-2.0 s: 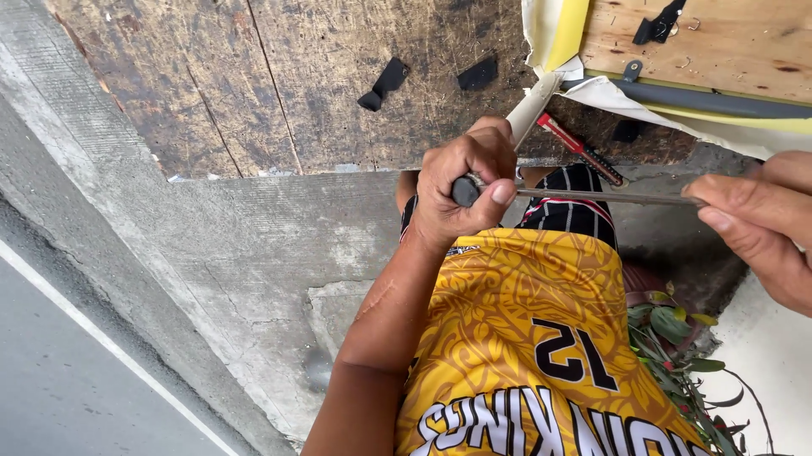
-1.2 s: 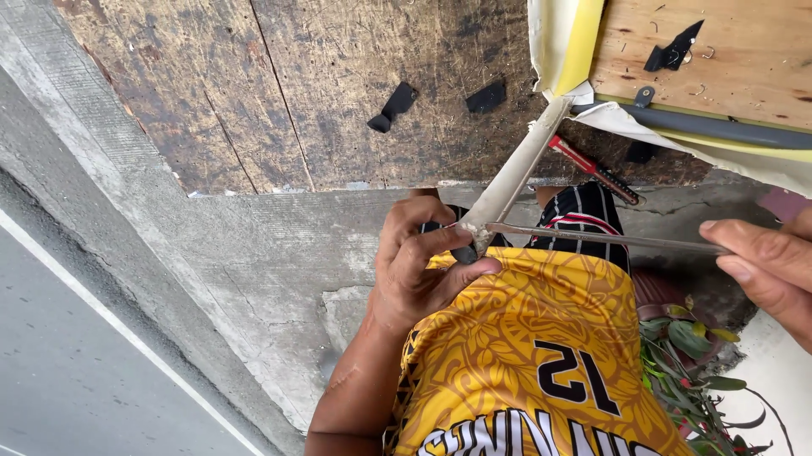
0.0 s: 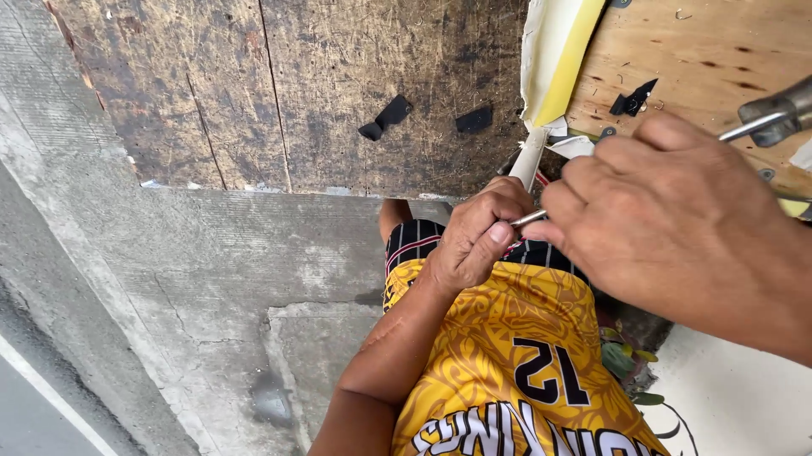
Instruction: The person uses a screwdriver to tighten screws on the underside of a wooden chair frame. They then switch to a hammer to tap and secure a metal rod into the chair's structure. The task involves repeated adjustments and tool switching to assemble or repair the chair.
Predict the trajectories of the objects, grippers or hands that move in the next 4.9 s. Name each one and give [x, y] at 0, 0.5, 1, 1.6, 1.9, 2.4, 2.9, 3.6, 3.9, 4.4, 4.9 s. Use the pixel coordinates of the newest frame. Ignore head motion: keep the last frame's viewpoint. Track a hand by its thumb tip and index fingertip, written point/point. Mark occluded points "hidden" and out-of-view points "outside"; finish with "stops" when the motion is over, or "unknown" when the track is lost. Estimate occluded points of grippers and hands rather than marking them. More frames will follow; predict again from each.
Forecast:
long screwdriver with dark handle: [736, 133] [704, 84] [701, 78] [692, 67] [704, 69] [709, 107] [795, 324] [573, 357] [569, 319] [570, 342] [648, 127]
black chair leg cap: hidden hidden [493, 225] [506, 224] [497, 219] [481, 226] [475, 308] [489, 75] [435, 25] outside outside
white chair leg sleeve: [528, 158] [525, 157] [530, 150] [536, 148] [534, 143] [532, 146] [530, 164] [530, 164] [530, 164] [530, 164] [515, 169]
left hand: [506, 229]/[521, 229] [506, 227]/[517, 228] [505, 228]/[513, 227] [510, 236]/[519, 224] [510, 229]/[518, 216] [498, 235]/[521, 220] [495, 291]/[503, 241] [518, 114]/[519, 65] [434, 24]/[435, 38] outside [520, 210]/[537, 166]
right hand: [530, 226]/[586, 215] [517, 207]/[566, 187] [516, 212]/[593, 192] [512, 219]/[588, 187] [512, 219]/[595, 186] [502, 219]/[582, 202] [545, 293]/[549, 266] [641, 324]/[620, 320] [572, 317]/[540, 323] [550, 325]/[546, 320] [634, 160]/[640, 135]

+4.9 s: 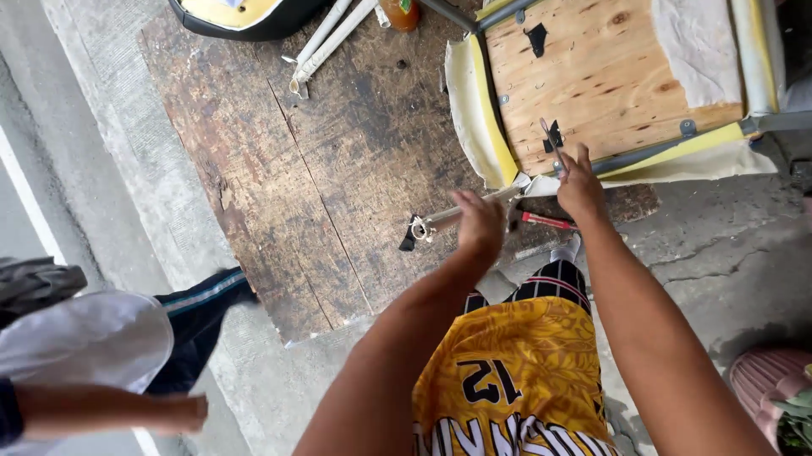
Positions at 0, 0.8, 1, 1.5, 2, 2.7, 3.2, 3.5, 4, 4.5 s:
long screwdriver with dark handle: [557, 149] [551, 207] [564, 214] [562, 201] [562, 203] [560, 208] [566, 195] [527, 196] [451, 197] [468, 182]
white chair leg sleeve: [457, 213] [436, 227] [438, 241] [429, 257] [426, 261] [414, 272] [479, 201] [456, 185] [432, 232] [466, 220]
left hand: [491, 240]/[486, 207] [480, 210]/[479, 211] [512, 203]/[507, 203] [508, 183]/[512, 188] [507, 190]/[507, 194] [502, 197]/[500, 203] [461, 232]/[457, 234] [446, 225]/[426, 224] [448, 216]/[440, 229] [480, 207]/[474, 214]
right hand: [563, 172]/[560, 156] [574, 215]/[558, 206] [578, 224]/[561, 210] [570, 206]/[559, 203] [573, 210]/[560, 202] [572, 215]/[560, 210] [576, 211]/[560, 207] [448, 238]/[447, 195] [442, 225]/[439, 211] [468, 217]/[463, 206]

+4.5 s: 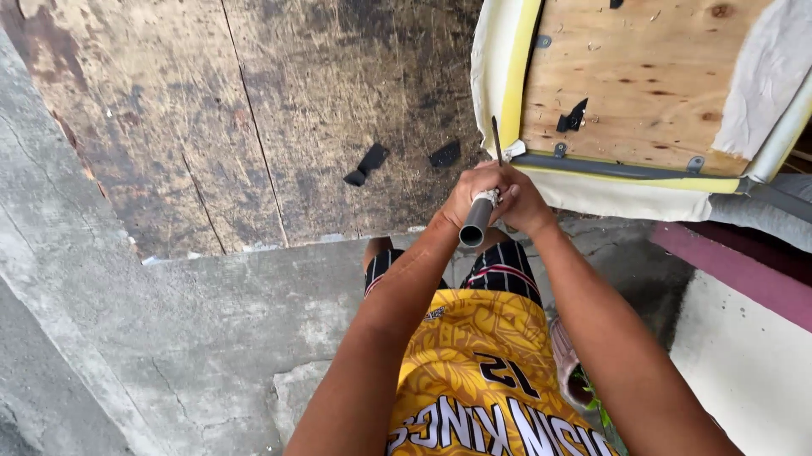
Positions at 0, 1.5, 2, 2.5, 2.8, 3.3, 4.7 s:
long screwdriver with dark handle: [497, 146] hidden [523, 265] [542, 278] [548, 274] [549, 285] [517, 267]
black chair leg cap: hidden outside [452, 184] [478, 219] [478, 222] [478, 201] hidden
white chair leg sleeve: [487, 195] [502, 164] stops
left hand: [518, 190]/[505, 195] outside [466, 189]/[463, 174] [486, 230]/[497, 214] [494, 217]/[506, 189] [477, 227]/[487, 188] [470, 231]/[463, 220]

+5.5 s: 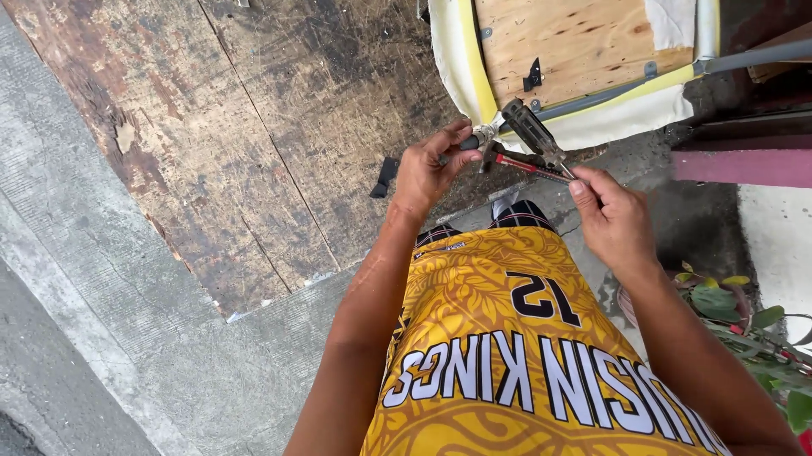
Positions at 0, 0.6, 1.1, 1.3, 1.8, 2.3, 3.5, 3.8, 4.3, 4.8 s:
long screwdriver with dark handle: [553, 155] [556, 165] [556, 170] [555, 169] [556, 172] [525, 171] [433, 152] stops
black fabric scrap: [444, 137] [444, 137] [444, 137] [444, 137] [444, 137] [444, 137] [444, 137] [444, 137] [440, 142] [476, 208]
left hand: [481, 156]/[471, 130] [474, 153]/[470, 129] [462, 154]/[463, 130] [472, 151]/[467, 128] [479, 163]/[465, 112] [467, 169]/[452, 124] [477, 135]/[472, 134] [471, 143]/[471, 138] [472, 143]/[471, 142] [486, 141]/[469, 139]
right hand: [578, 186]/[572, 176] [576, 198]/[569, 190] [573, 201]/[565, 191] [574, 203]/[565, 193] [577, 203]/[568, 189] [554, 196]/[545, 180] [438, 157]/[447, 157] [443, 159]/[444, 148] [442, 157]/[441, 152] [477, 220]/[477, 216]

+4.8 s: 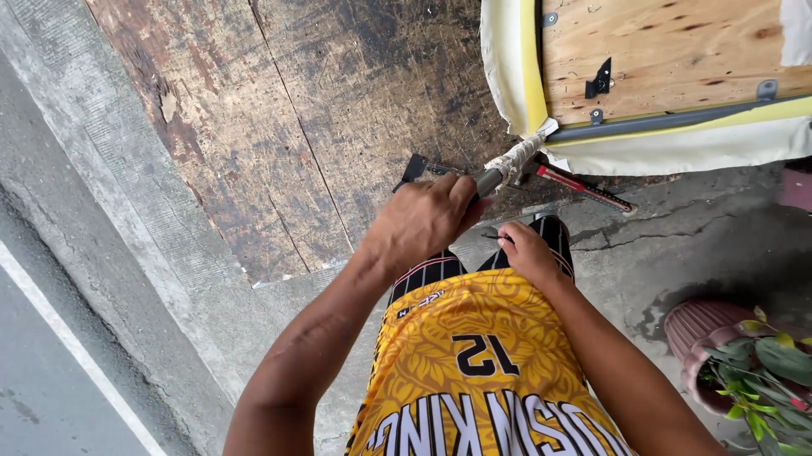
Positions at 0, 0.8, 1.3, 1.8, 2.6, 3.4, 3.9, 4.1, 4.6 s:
black fabric scrap: [495, 236] [546, 260] [530, 250] [472, 206] [471, 200] [480, 224] [470, 216] [471, 221] [611, 265]
left hand: [487, 204]/[467, 197] [464, 211]/[465, 205] [464, 212]/[475, 194] [467, 208]/[465, 199] [463, 195]/[468, 180] [479, 211]/[480, 183] [468, 190]/[468, 184] [460, 231]/[463, 231] [454, 209]/[448, 205]
right hand: [500, 240]/[501, 236] [538, 258]/[539, 250] [545, 242]/[548, 231] [489, 184]/[481, 180] [480, 194]/[485, 180] [489, 197]/[491, 186] [503, 214]/[500, 197] [481, 225]/[486, 213] [615, 265]/[580, 246]

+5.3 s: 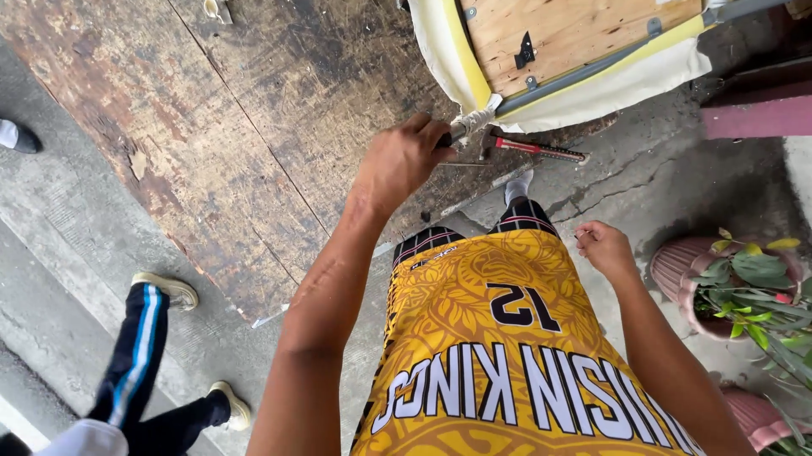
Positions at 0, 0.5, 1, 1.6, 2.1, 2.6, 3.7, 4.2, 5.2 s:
black chair leg cap: [443, 138] [355, 123] hidden hidden hidden hidden hidden hidden hidden
metal-frame chair with white upholstery: [571, 32] [571, 32] [571, 32] [571, 32] [571, 32] [571, 32] [571, 32] [571, 32] [507, 21]
left hand: [455, 158]/[449, 140] [376, 129]/[362, 113] [373, 264]/[371, 256] [349, 244]/[359, 234] [330, 323]/[346, 323] [393, 253]/[406, 252] [466, 219]/[464, 213] [552, 192]/[547, 191] unknown
right hand: [580, 238]/[575, 235] [505, 201]/[499, 183] [595, 271]/[596, 269] [541, 304]/[537, 308] [541, 263]/[538, 260] [590, 303]/[584, 300] [715, 225]/[703, 225] [726, 132]/[707, 141] [711, 4]/[684, 8]

